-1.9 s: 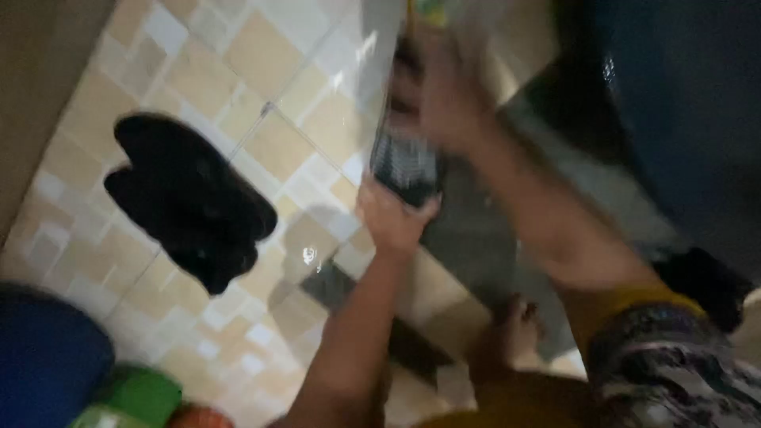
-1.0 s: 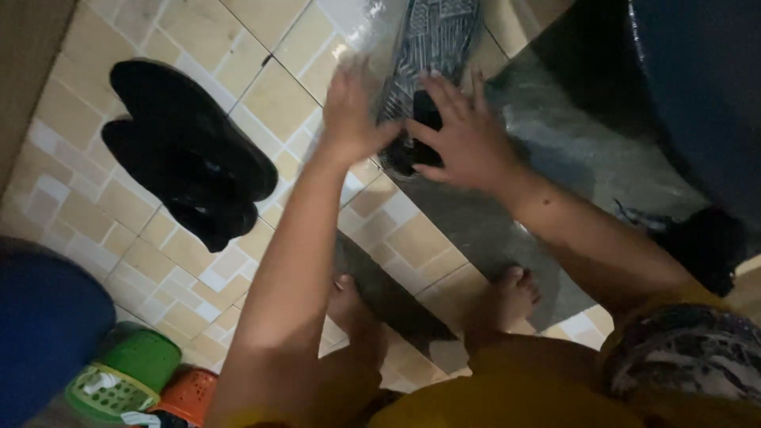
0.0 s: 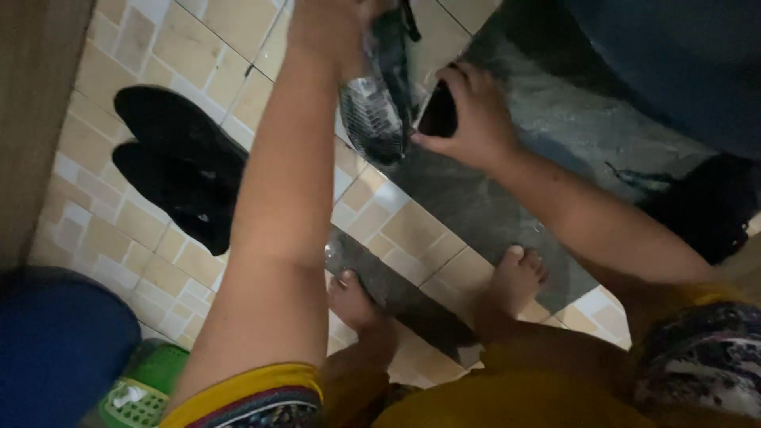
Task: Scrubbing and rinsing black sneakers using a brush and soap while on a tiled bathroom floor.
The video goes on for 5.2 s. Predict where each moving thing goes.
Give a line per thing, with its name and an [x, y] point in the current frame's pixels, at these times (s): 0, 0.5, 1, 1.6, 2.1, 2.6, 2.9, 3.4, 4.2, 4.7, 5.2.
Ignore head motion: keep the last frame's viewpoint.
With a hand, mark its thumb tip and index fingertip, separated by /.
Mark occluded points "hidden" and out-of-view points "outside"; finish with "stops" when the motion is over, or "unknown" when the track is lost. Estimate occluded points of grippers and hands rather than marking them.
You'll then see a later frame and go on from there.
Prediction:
black sneaker with orange insole: [378, 83] [390, 124] [425, 82] [428, 82] [430, 83] [449, 71] [434, 95] [451, 66] [438, 97] [437, 93] [427, 98]
black scrub brush: [436, 109] [467, 86] [459, 91] [458, 65] [464, 62] [417, 91] [425, 68] [422, 113] [438, 20] [437, 15] hidden
left hand: [365, 75]/[386, 17] [363, 126]/[330, 130] [423, 152]/[384, 99] [432, 151]/[391, 98] [432, 154]/[394, 101] [432, 155]/[400, 109] [432, 157]/[396, 104] [435, 159]/[394, 104] [437, 158]/[394, 109] [436, 152]/[394, 106] [432, 151]/[393, 97]
right hand: [423, 143]/[440, 79] [442, 108]/[476, 50] [424, 125]/[453, 59] [444, 106]/[451, 46] [438, 86]/[459, 35] [402, 119]/[406, 71] [408, 94]/[406, 43] [413, 148]/[405, 80] [414, 63]/[432, 29] [419, 44]/[433, 3] [409, 96]/[412, 48]

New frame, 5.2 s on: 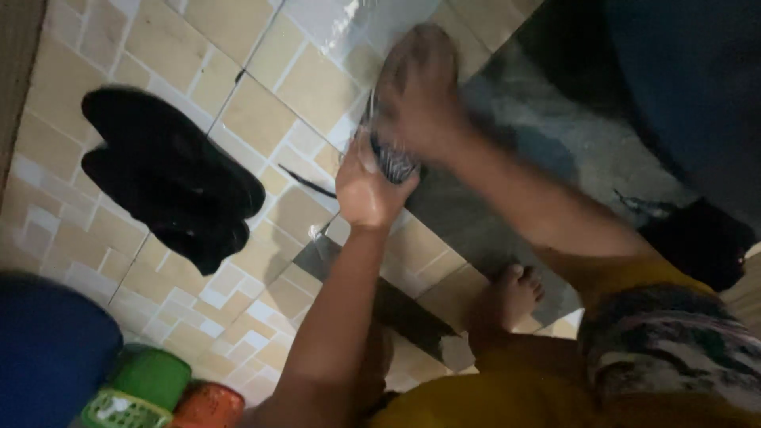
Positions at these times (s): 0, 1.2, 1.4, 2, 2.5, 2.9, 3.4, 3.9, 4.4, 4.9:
black sneaker with orange insole: [402, 125] [417, 111] [426, 104] [403, 121] [432, 113] [412, 144] [409, 117] [402, 118] [404, 127] [416, 108]
black scrub brush: hidden [484, 86] [399, 169] [437, 64] [437, 94] [438, 115] [414, 129] [424, 98] [430, 101] [386, 148]
left hand: [412, 176]/[365, 130] [394, 186]/[355, 148] [389, 190]/[363, 141] [394, 180]/[366, 145] [395, 195]/[387, 155] [407, 188]/[370, 155] [404, 170]/[392, 157] [413, 174]/[395, 169] [408, 179]/[399, 170] [361, 150]/[379, 141]
right hand: [382, 127]/[379, 82] [459, 95]/[479, 44] [393, 179]/[392, 123] [404, 107]/[415, 57] [406, 129]/[414, 86] [421, 131]/[427, 91] [405, 139]/[411, 95] [410, 135]/[405, 93] [402, 128]/[398, 86] [378, 160]/[367, 116]

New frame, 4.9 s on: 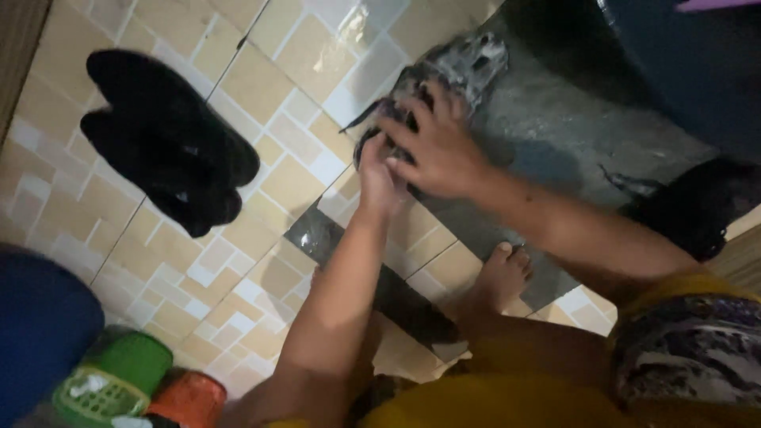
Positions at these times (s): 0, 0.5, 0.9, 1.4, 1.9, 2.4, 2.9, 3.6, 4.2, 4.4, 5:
black sneaker with orange insole: [434, 89] [411, 108] [410, 94] [410, 92] [400, 92] [408, 101] [412, 116] [428, 136] [460, 110] [421, 130] [463, 113]
black scrub brush: [407, 125] [443, 65] [447, 51] [411, 104] [411, 94] [440, 78] [430, 93] [454, 73] [375, 128] [451, 76] [371, 116]
left hand: [378, 131]/[396, 124] [387, 136]/[394, 129] [403, 136]/[396, 132] [390, 130]/[394, 120] [391, 131]/[389, 139] [404, 135]/[403, 147] [425, 153]/[425, 141] [410, 141]/[415, 161] [432, 162]/[436, 140] [432, 163]/[438, 141] [439, 135]/[439, 130]
right hand: [398, 138]/[388, 91] [413, 105]/[410, 56] [426, 78]/[430, 30] [401, 119]/[401, 77] [394, 127]/[394, 88] [421, 105]/[423, 65] [411, 108]/[413, 65] [428, 86]/[436, 46] [372, 152]/[368, 119] [414, 104]/[415, 72] [362, 133]/[359, 105]

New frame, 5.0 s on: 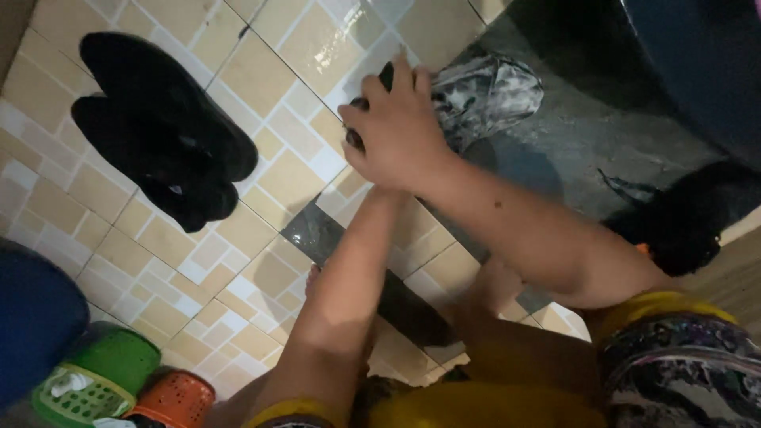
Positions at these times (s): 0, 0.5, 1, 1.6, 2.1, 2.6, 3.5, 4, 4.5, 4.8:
black sneaker with orange insole: [464, 105] [378, 137] [359, 134] [344, 145] [348, 158] [346, 148] [348, 138] [347, 144] [352, 125] [353, 115]
black scrub brush: [369, 107] [482, 51] [426, 80] [409, 119] [414, 98] [413, 112] [470, 80] [473, 86] [469, 69] [411, 86]
left hand: [438, 128]/[439, 122] [461, 136]/[430, 123] [422, 132]/[421, 117] [403, 149]/[399, 143] [414, 159]/[416, 155] [408, 152]/[410, 141] [368, 179]/[349, 123] [362, 173]/[358, 138] [366, 148]/[361, 121] [374, 125]/[363, 86]
right hand: [359, 124]/[356, 95] [480, 41]/[476, 22] [425, 72]/[431, 45] [399, 132]/[401, 83] [394, 102]/[397, 60] [404, 117]/[401, 70] [464, 122]/[451, 69] [492, 108]/[462, 80] [481, 104]/[484, 36] [418, 120]/[420, 55]

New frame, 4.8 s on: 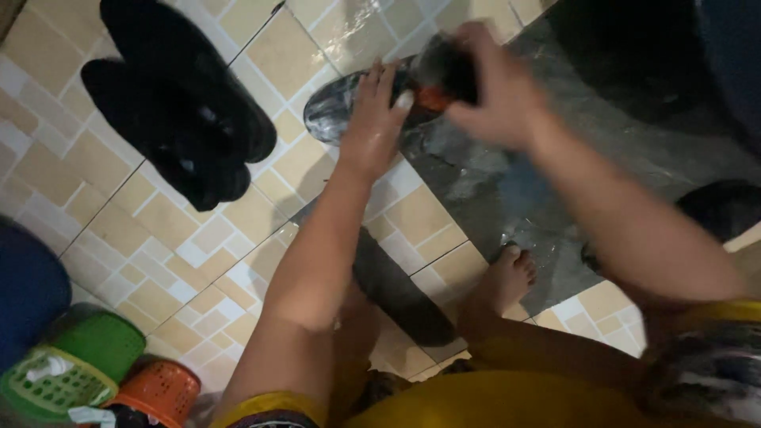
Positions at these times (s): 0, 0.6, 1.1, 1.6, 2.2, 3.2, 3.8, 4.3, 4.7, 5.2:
black sneaker with orange insole: [386, 97] [397, 102] [398, 101] [398, 102] [395, 90] [376, 54] [415, 65] [429, 60] [431, 60] [443, 71]
black scrub brush: [449, 69] [424, 94] [426, 100] [428, 93] [418, 121] hidden [431, 135] [437, 128] [420, 127] [420, 137]
left hand: [405, 110]/[399, 70] [412, 119]/[404, 80] [412, 119]/[409, 83] [410, 123]/[421, 100] [403, 99]/[405, 66] [383, 107]/[395, 108] [402, 71]/[388, 71] [403, 87]/[400, 64] [400, 89]/[395, 58] [403, 78]/[404, 57]
right hand: [452, 103]/[462, 39] [442, 116]/[429, 84] [438, 110]/[432, 94] [440, 109]/[437, 92] [427, 116]/[425, 106] [407, 80]/[419, 80] [429, 125]/[438, 128] [424, 118]/[431, 121] [419, 129]/[429, 129] [420, 132]/[426, 128]

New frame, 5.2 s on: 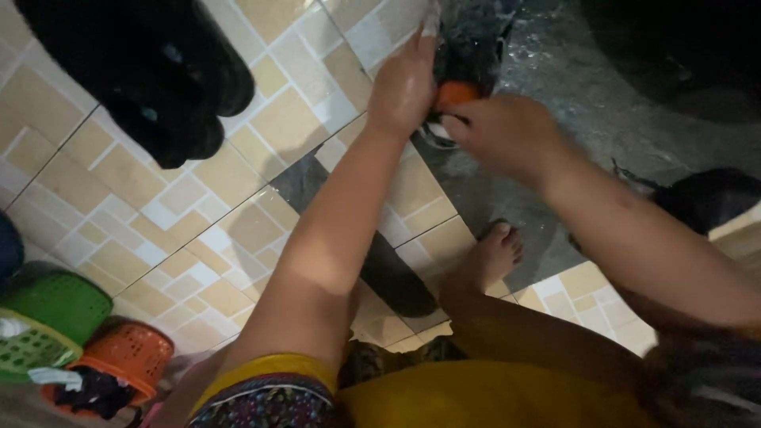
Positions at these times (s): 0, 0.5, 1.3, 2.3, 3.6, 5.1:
black sneaker with orange insole: [470, 57] [483, 48] [507, 65] [470, 44] [441, 48] [552, 32]
black scrub brush: [442, 126] [478, 65] [465, 129] [556, 44] [492, 28] [598, 95]
left hand: [426, 60]/[429, 36] [449, 68]/[448, 19] [448, 116]/[437, 87] [429, 72]/[420, 49] [439, 54]/[424, 52] [515, 110]/[548, 98]
right hand: [445, 121]/[448, 117] [464, 106]/[465, 91] [476, 117]/[475, 105] [570, 50]/[561, 29] [491, 41]/[496, 13] [631, 93]/[624, 61]

